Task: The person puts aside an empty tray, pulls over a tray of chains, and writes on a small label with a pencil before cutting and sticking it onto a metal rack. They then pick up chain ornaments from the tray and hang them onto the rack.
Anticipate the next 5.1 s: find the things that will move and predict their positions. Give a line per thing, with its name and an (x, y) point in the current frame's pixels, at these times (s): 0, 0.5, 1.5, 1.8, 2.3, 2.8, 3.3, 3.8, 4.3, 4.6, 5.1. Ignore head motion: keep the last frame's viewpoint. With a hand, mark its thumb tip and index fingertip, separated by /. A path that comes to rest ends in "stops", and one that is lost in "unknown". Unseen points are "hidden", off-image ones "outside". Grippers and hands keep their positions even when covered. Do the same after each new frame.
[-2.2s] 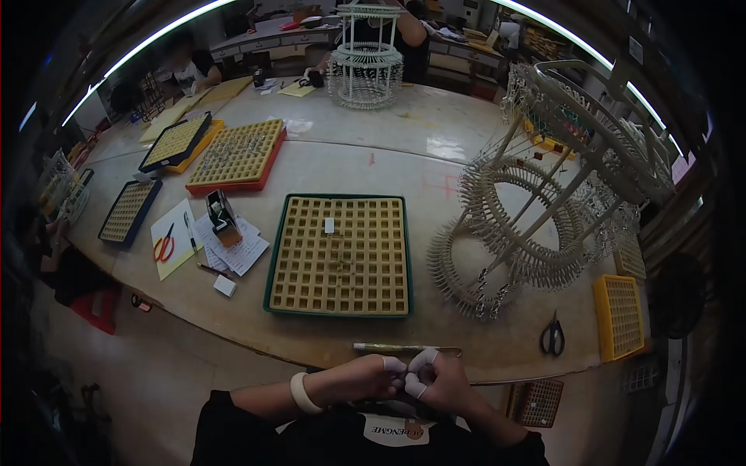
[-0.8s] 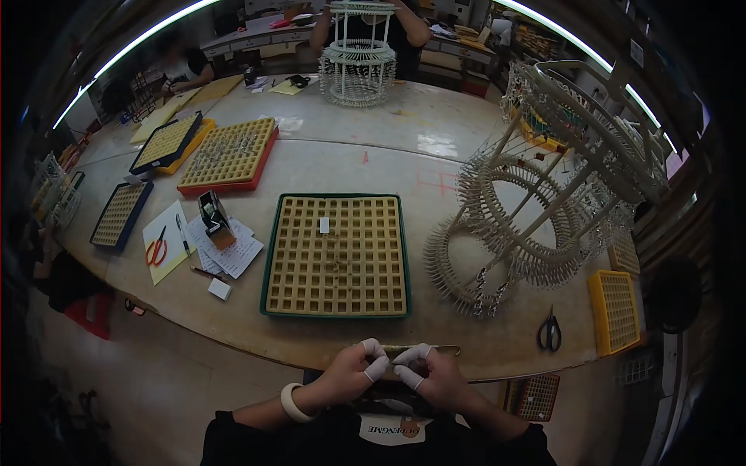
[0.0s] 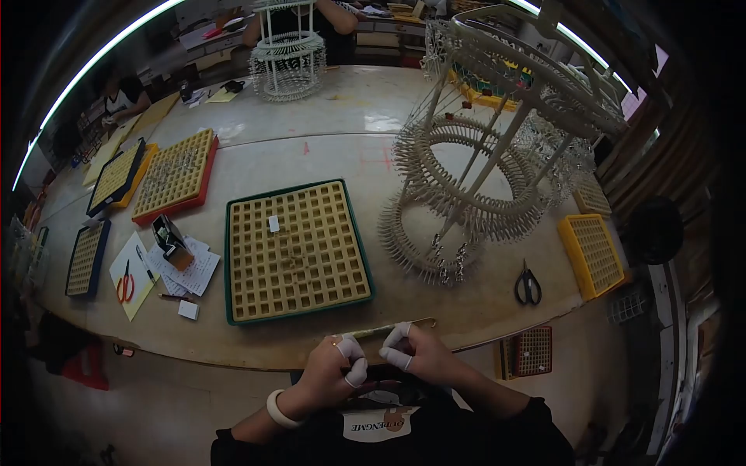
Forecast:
green tray with empty yellow grid insert: (295, 250) (295, 250) (321, 296) (493, 310) (563, 404) (523, 385) (538, 360) (549, 350) (534, 348) stops
left hand: (365, 361)/(358, 361) (319, 351)/(315, 355) (340, 363)/(331, 355) (361, 362)/(352, 361) (416, 369)/(415, 366) (443, 353)/(445, 353) (461, 338)/(459, 339) (463, 336)/(463, 336) (471, 357)/(471, 355) (409, 372)/(403, 365) (328, 365)/(331, 366)
right hand: (383, 354)/(388, 351) (381, 309)/(384, 302) (434, 328)/(416, 311) (454, 321)/(435, 312) (533, 402)/(529, 397) (509, 402)/(506, 402) (518, 372)/(517, 376) (521, 364)/(517, 366) (530, 365)/(527, 358) (418, 368)/(411, 362) (335, 371)/(339, 362)

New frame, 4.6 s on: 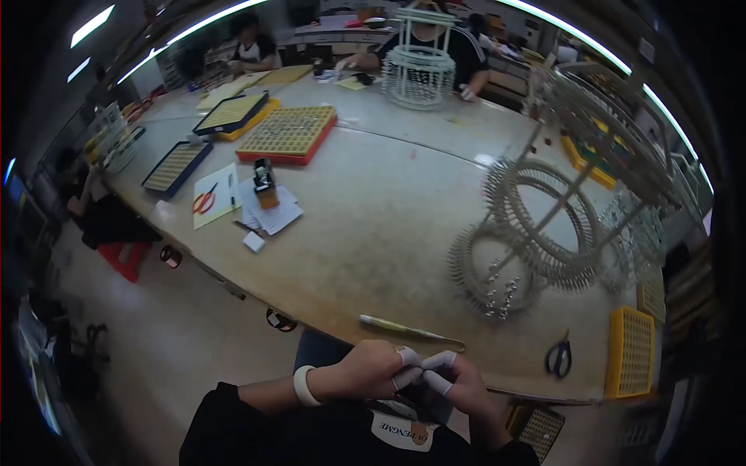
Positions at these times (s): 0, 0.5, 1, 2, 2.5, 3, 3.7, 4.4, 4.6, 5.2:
red tray of silver chains: (288, 132) (288, 132) (288, 132) (288, 132) (288, 132) (288, 132) (288, 130) (314, 143) (354, 156) (367, 170)
left hand: (414, 376)/(413, 367) (349, 335)/(351, 339) (323, 322)/(324, 314) (337, 294)/(329, 304) (321, 238)/(318, 246) (301, 151)/(308, 164) (300, 151)/(307, 162) (318, 176)/(316, 190) (323, 194)/(319, 203) (313, 198)/(307, 204)
right hand: (424, 377)/(422, 369) (352, 343)/(360, 338) (331, 323)/(339, 321) (359, 319)/(363, 318) (392, 332)/(397, 332) unknown

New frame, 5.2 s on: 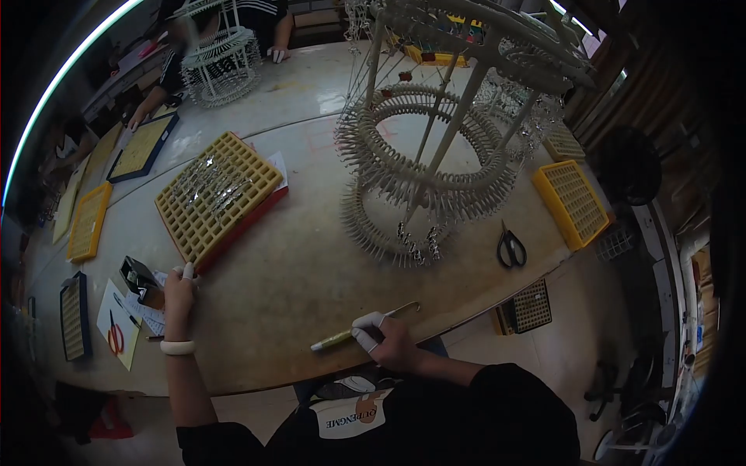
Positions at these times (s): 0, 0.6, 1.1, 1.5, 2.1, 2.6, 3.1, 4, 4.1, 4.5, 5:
red tray of silver chains: (219, 198) (218, 198) (244, 228) stops
white handwritten paper slip: (277, 169) (277, 169) (277, 169) (277, 169) (277, 169) (277, 169) (277, 169) (277, 169) (327, 234) (326, 289) (261, 313)
left hand: (190, 266)/(191, 274) (188, 268)/(183, 262) (196, 304)/(191, 293) (192, 305)/(184, 295) (465, 338)/(473, 324) (474, 317)/(490, 295) (468, 318)/(478, 302) (246, 296)/(240, 282) (247, 291)/(242, 279) (244, 284)/(240, 281) (221, 320)/(197, 297)
right hand: (356, 333)/(359, 327) (367, 325)/(371, 322) (359, 318)/(364, 315) (365, 320)/(369, 317) (486, 317)/(488, 318) (502, 325)/(503, 327) (494, 312)/(494, 315) (331, 259)/(339, 256) (327, 248)/(333, 251) (318, 283)/(320, 275) (275, 323)/(278, 321)

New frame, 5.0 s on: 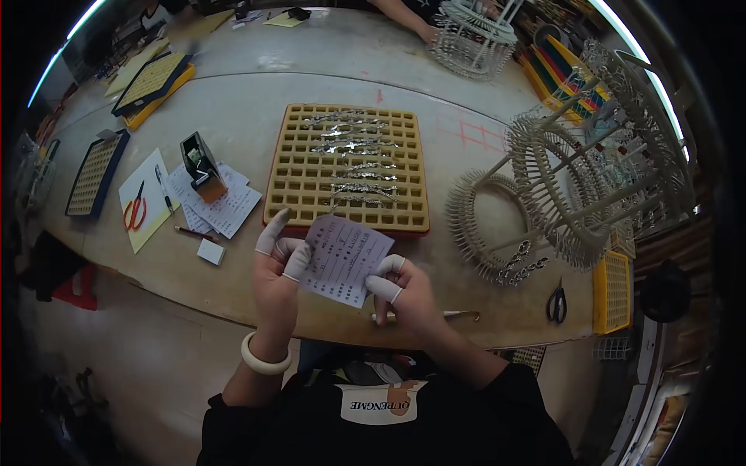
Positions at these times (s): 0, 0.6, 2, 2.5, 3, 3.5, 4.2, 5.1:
red tray of silver chains: (349, 167) (349, 167) (344, 168) (346, 169) (351, 182) (354, 188) stops
white handwritten paper slip: (343, 260) (325, 294) (312, 284) (307, 277) (294, 275) stops
tall round metal rack with hooks: (571, 181) (571, 181) (571, 181) (571, 181) (571, 181) (571, 181) (571, 181) (590, 170)
left hand: (310, 250)/(288, 213) (308, 269)/(323, 240) (295, 290)/(307, 253) (289, 283)/(301, 246) (279, 279)/(288, 244) stops
right hand: (369, 279)/(370, 277) (339, 326)/(334, 320) (401, 237)/(403, 224) (379, 237)/(378, 223) (389, 260)/(384, 248) (391, 270)/(389, 256) (398, 268)/(400, 257) (576, 233)/(582, 223)

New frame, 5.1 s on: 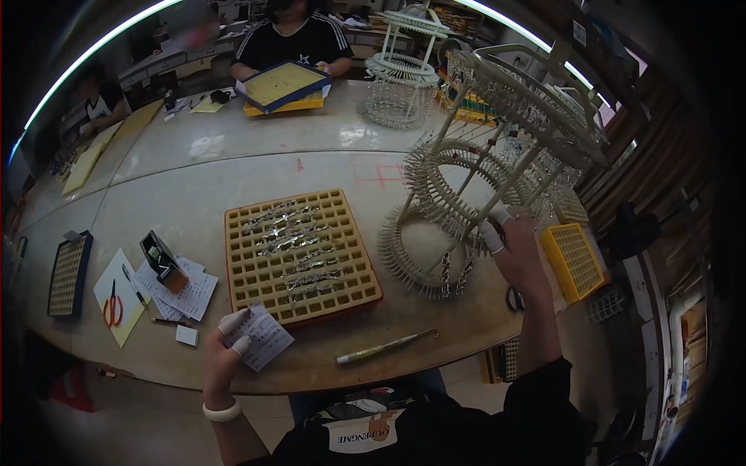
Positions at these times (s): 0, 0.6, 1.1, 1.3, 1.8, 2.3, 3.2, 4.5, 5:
right hand: (486, 228)/(490, 217) (499, 225)/(502, 216) (491, 216)/(496, 212) (487, 213)/(492, 206) (495, 214)/(501, 211) (604, 338)/(582, 347) (575, 371)/(551, 382) (558, 361)/(534, 375) (405, 254)/(387, 259)

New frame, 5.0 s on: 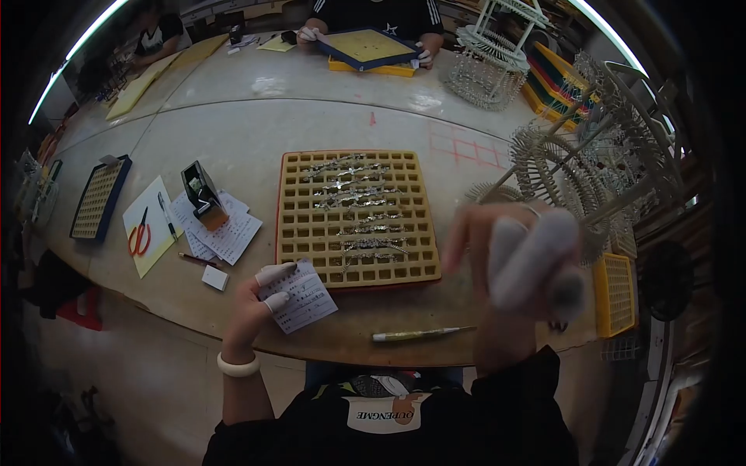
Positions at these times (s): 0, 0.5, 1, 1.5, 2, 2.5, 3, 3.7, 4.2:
white handwritten paper slip: (300, 297) (291, 259) (294, 232) (299, 241) stops
left hand: (286, 301)/(294, 268) (273, 266)/(285, 230) (274, 232)/(289, 202) (282, 240)/(300, 212) stops
right hand: (540, 274)/(509, 268) (394, 135)/(401, 117) (402, 274)/(397, 253) (377, 264)/(371, 246) (378, 263)/(372, 246) unknown

